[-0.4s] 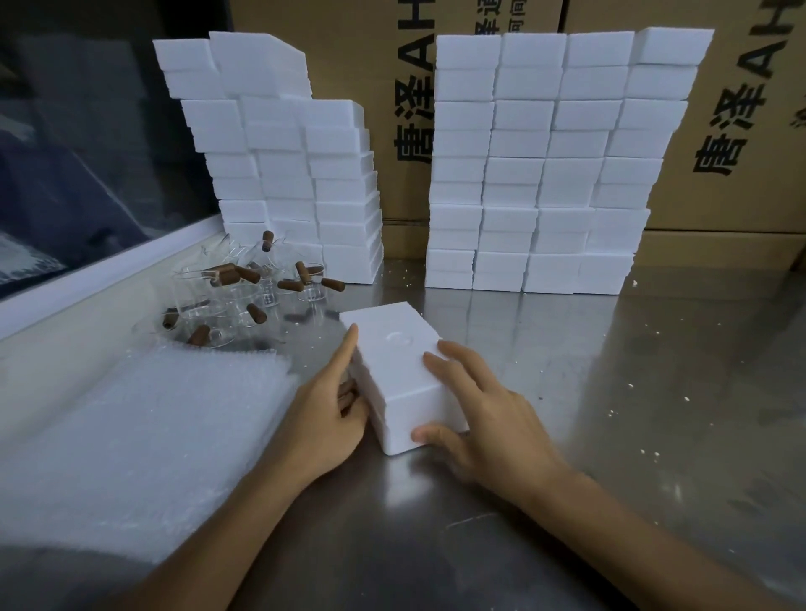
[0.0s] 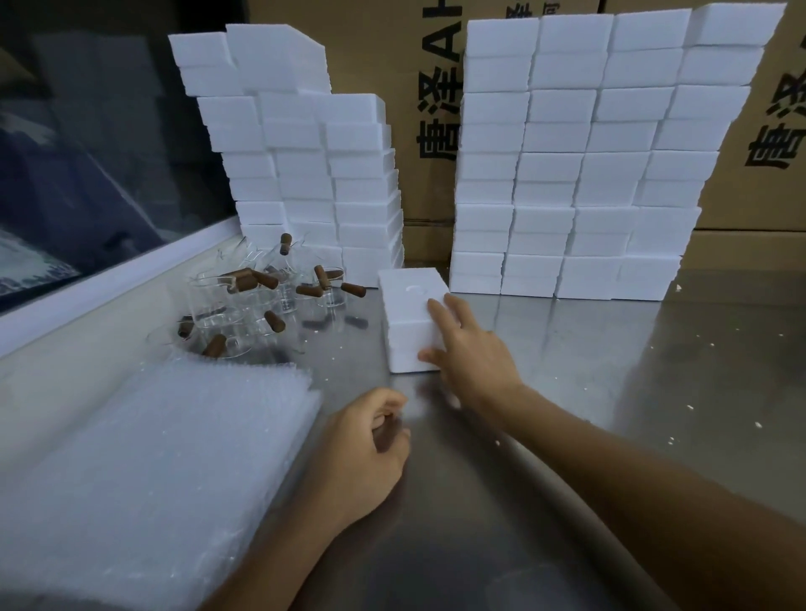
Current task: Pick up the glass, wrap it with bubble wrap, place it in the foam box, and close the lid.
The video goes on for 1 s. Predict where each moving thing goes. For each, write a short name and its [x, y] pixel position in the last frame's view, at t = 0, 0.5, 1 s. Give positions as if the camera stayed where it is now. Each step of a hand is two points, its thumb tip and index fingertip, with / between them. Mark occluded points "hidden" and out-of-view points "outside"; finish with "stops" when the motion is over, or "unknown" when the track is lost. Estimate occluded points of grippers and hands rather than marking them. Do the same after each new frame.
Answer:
closed white foam box: [414, 319] [423, 274] [424, 256]
right hand: [425, 347]/[433, 303] [425, 294]/[437, 267] [424, 271]/[441, 250]

